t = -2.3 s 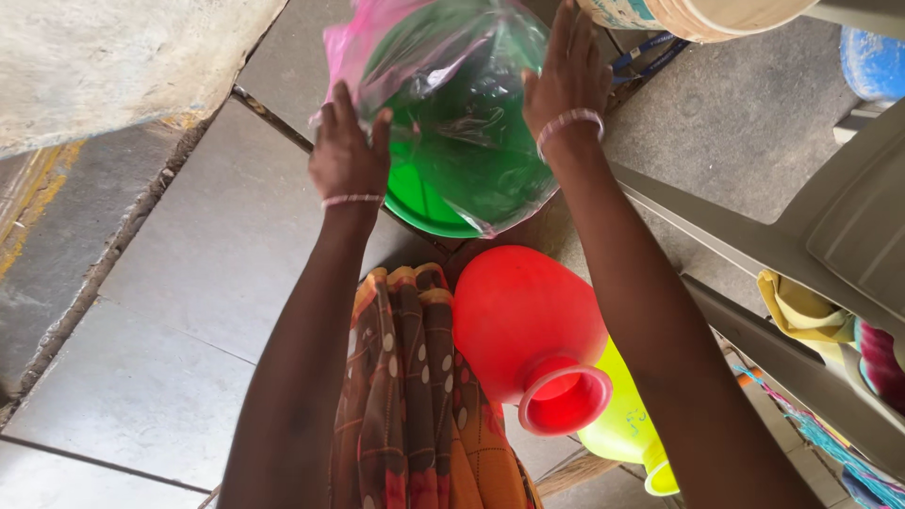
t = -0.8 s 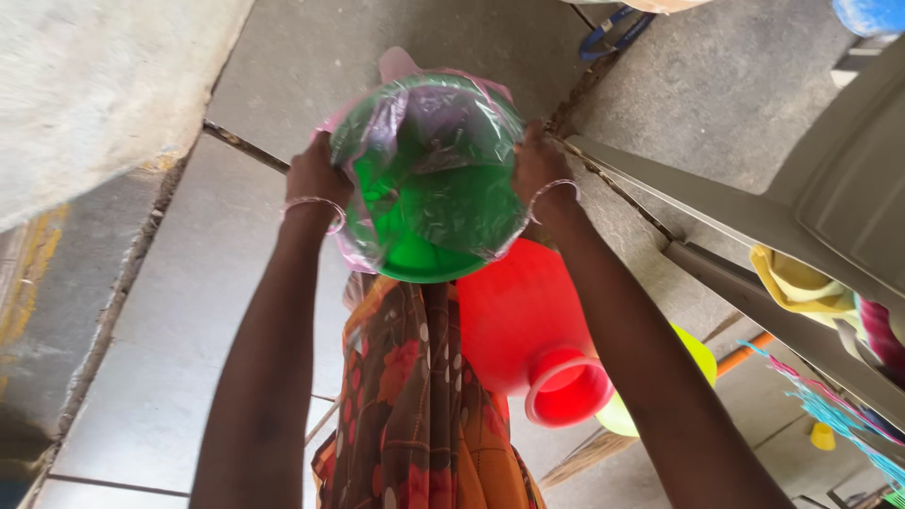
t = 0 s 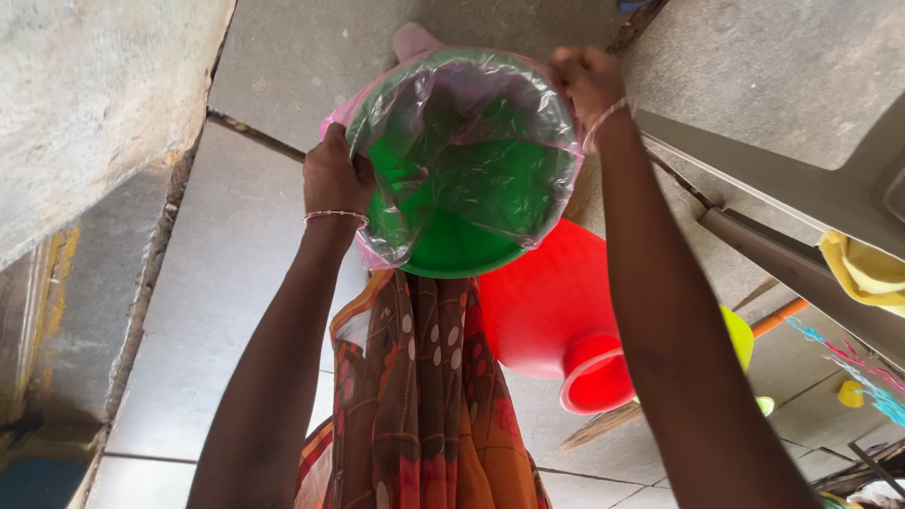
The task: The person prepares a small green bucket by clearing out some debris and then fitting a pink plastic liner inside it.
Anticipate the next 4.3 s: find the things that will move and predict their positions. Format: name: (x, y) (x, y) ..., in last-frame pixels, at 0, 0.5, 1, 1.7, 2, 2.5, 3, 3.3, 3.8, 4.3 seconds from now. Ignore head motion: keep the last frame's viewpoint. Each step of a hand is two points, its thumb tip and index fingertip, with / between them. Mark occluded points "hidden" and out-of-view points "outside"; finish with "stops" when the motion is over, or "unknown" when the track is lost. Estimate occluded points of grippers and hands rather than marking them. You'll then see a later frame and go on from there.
left hand: (358, 154)/(349, 146) (363, 151)/(334, 121) (381, 209)/(309, 172) (384, 232)/(377, 195) (380, 185)/(376, 123) (433, 198)/(435, 175) (455, 180)/(459, 155) (407, 92)/(386, 65) (388, 80)/(378, 53) (393, 83)/(377, 47)
right hand: (562, 56)/(556, 77) (543, 157)/(585, 130) (536, 177)/(575, 159) (496, 230)/(496, 204) (426, 184)/(410, 141) (455, 197)/(453, 146) (486, 152)/(484, 135) (531, 92)/(560, 64) (538, 174)/(606, 143) (515, 74)/(534, 65)

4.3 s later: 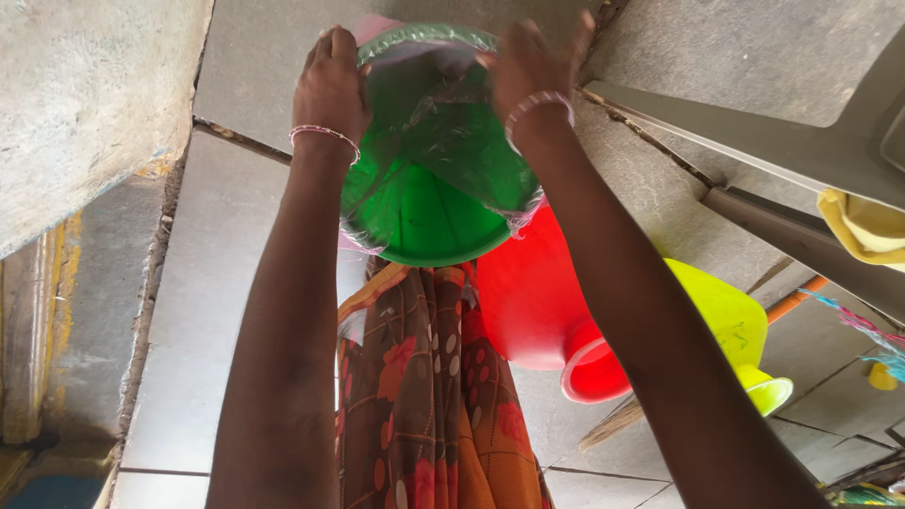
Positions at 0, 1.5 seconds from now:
green plastic bucket: (440, 147) (381, 140)
pink plastic liner bag: (438, 116) (373, 135)
left hand: (363, 70)/(343, 33) (281, 50)/(281, 41)
right hand: (484, 49)/(503, 39) (477, 113)/(501, 115)

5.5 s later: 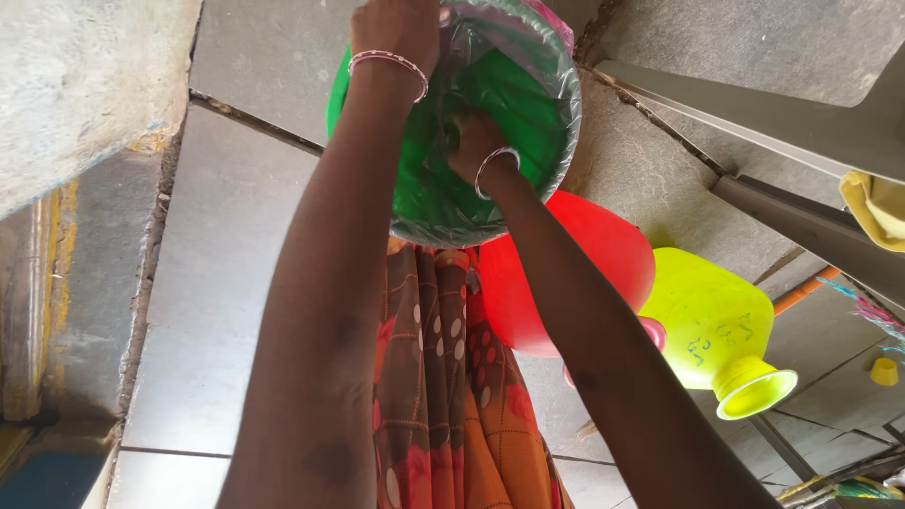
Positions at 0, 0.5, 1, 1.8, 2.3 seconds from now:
green plastic bucket: (455, 124) (458, 125) (460, 117) (449, 93) (451, 86)
pink plastic liner bag: (478, 116) (475, 122) (472, 114) (474, 89) (477, 70)
left hand: (427, 14)/(424, 14) (425, 16)/(426, 18) (421, 14)/(428, 11) (347, 13)/(334, 2) (342, 3)/(342, 10)
right hand: (452, 136)/(449, 109) (469, 71)/(461, 56) (526, 9)/outside (552, 89)/(584, 78) (549, 0)/outside

